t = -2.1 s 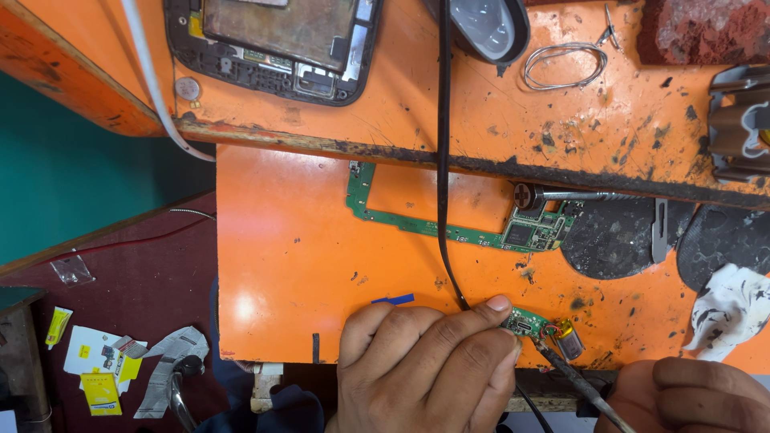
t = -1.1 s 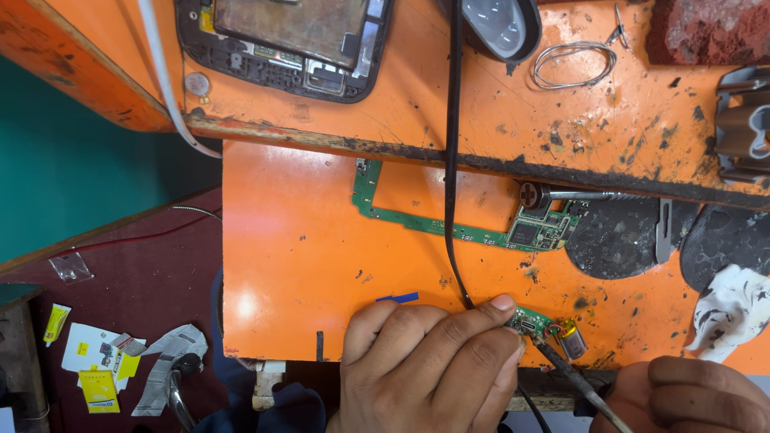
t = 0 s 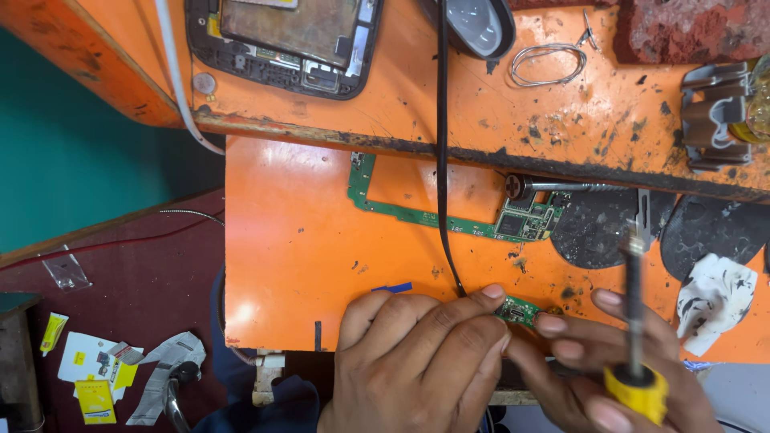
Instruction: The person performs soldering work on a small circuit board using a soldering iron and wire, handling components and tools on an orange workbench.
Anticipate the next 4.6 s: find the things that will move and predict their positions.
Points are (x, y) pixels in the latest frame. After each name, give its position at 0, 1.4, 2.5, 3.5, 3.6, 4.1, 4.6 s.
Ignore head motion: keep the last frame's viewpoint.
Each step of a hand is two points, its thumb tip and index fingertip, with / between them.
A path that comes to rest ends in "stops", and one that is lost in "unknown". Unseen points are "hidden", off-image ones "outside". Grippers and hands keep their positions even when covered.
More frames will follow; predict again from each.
yellow-handled soldering iron: (635, 379) (650, 401) (611, 346) (635, 358) (671, 383) (675, 376) (656, 369)
small green circuit board with attached battery: (520, 313) (531, 302) (532, 299) (550, 300) (570, 307) (566, 297) (555, 293)
left hand: (498, 342)/(490, 328) (520, 366)/(516, 353) (503, 337)/(516, 315) (506, 341)/(524, 307) (511, 339)/(524, 307) (490, 332)/(520, 282) (487, 320)/(516, 277)
right hand: (578, 396)/(589, 371) (593, 403)/(583, 358) (568, 356)/(585, 318) (599, 361)/(618, 351) (639, 377)/(613, 354) (695, 386)/(695, 345) (680, 365)/(669, 337)

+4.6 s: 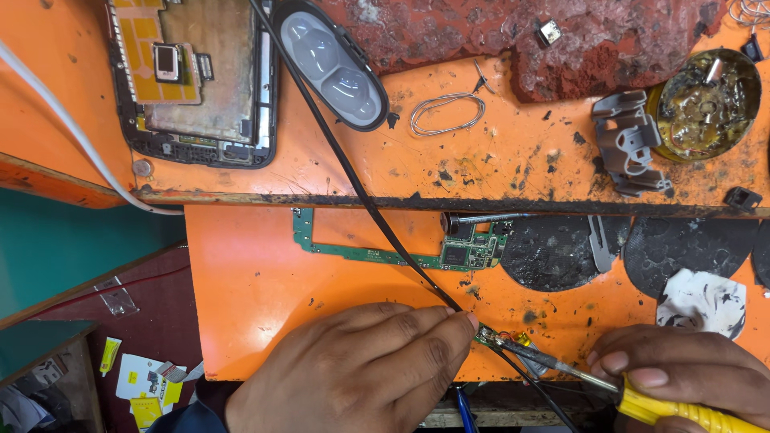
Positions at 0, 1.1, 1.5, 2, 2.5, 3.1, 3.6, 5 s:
yellow-handled soldering iron: (640, 401) (649, 413) (641, 406) (683, 396) (688, 303) outside outside (695, 430)
small green circuit board with attached battery: (493, 338) (493, 340) (492, 340) (492, 340) (513, 352) (544, 357) (542, 361) (528, 351)
left hand: (438, 363)/(459, 321) (448, 363)/(457, 325) (447, 363)/(457, 326) (448, 363)/(457, 324) (445, 385)/(467, 349) (475, 400)/(502, 366) (472, 405)/(509, 373) (476, 418)/(486, 403)
right hand: (667, 397)/(652, 366) (671, 416)/(662, 381) (637, 426)/(645, 377) (704, 367)/(661, 345) (685, 341)/(738, 333) (731, 312)/outside outside outside/(605, 398)

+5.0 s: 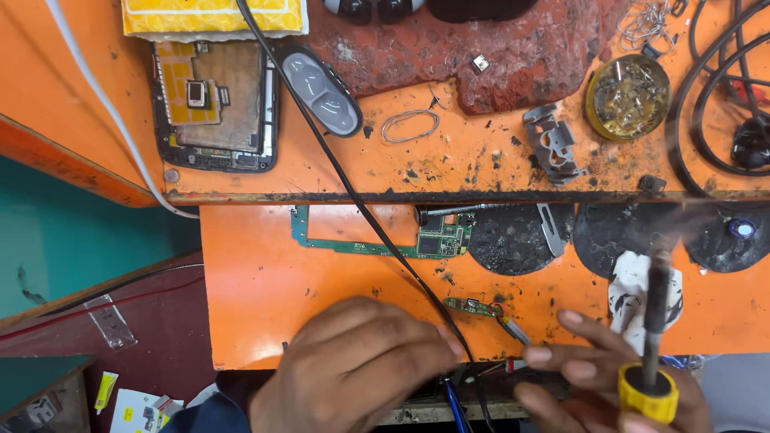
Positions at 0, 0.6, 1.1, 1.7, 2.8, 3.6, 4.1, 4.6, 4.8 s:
yellow-handled soldering iron: (647, 387) (619, 398) (614, 401) (547, 358) (617, 399) (600, 387) (602, 379) (549, 374) (552, 374)
left hand: (438, 368)/(444, 351) (476, 407)/(464, 395) (470, 401)/(473, 382) (455, 352)/(452, 337) (456, 337)/(450, 323) (451, 337)/(447, 332) (452, 339)/(445, 336) stops
right hand: (598, 404)/(571, 369) (535, 408)/(551, 375) (507, 399)/(548, 372) (512, 382)/(522, 350) (589, 391)/(563, 366) (603, 404)/(587, 378) (567, 412)/(560, 376) (520, 389)/(518, 364) (524, 388)/(520, 360)

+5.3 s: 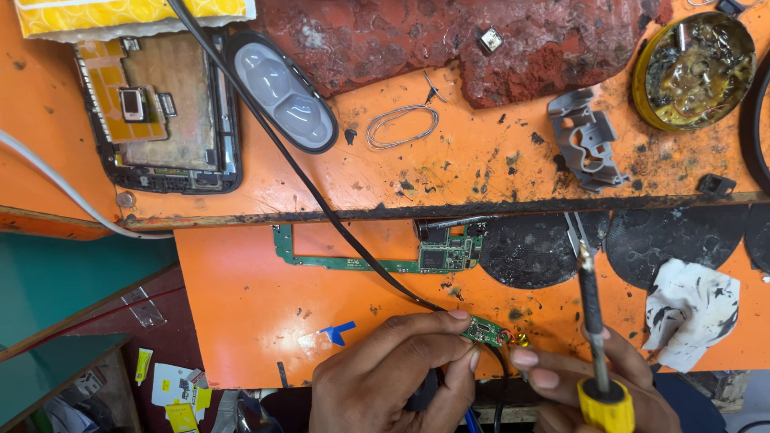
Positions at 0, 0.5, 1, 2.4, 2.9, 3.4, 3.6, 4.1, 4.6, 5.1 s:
yellow-handled soldering iron: (604, 399) (615, 381) (567, 407) (559, 407) (619, 377) (641, 391) (637, 395) (628, 382) (695, 404) (627, 397)
left hand: (468, 355)/(461, 351) (460, 346)/(457, 350) (460, 347)/(456, 351) (463, 350)/(460, 353) (473, 352)/(470, 345) (480, 372)/(472, 355) (480, 375)/(473, 357) (471, 357)/(460, 350) (468, 345)/(460, 343) (464, 346)/(457, 346)
right hand: (542, 399)/(555, 381) (595, 417)/(600, 412) (613, 411)/(636, 417) (603, 417)/(613, 415) (573, 388)/(544, 357) (516, 394)/(528, 361) (520, 397)/(533, 358) (562, 403)/(546, 365) (556, 393)/(571, 406) (640, 404)/(619, 385)

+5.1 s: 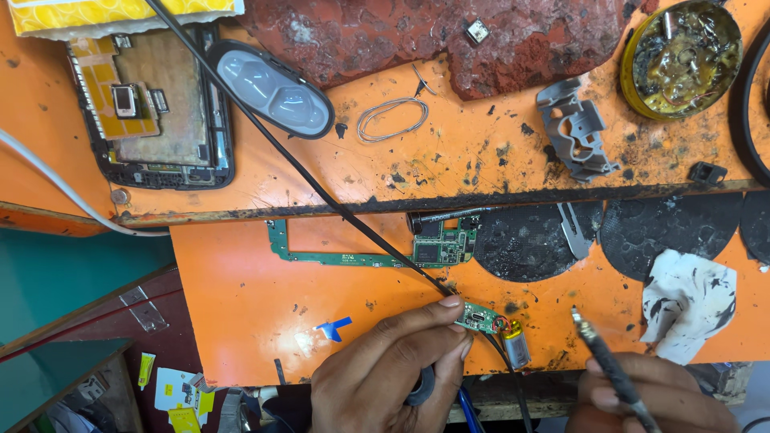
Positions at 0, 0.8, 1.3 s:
yellow-handled soldering iron: (626, 391) (541, 397) (549, 394)
right hand: (638, 398)/(618, 379) (609, 404)/(610, 386) (609, 402)/(613, 376)

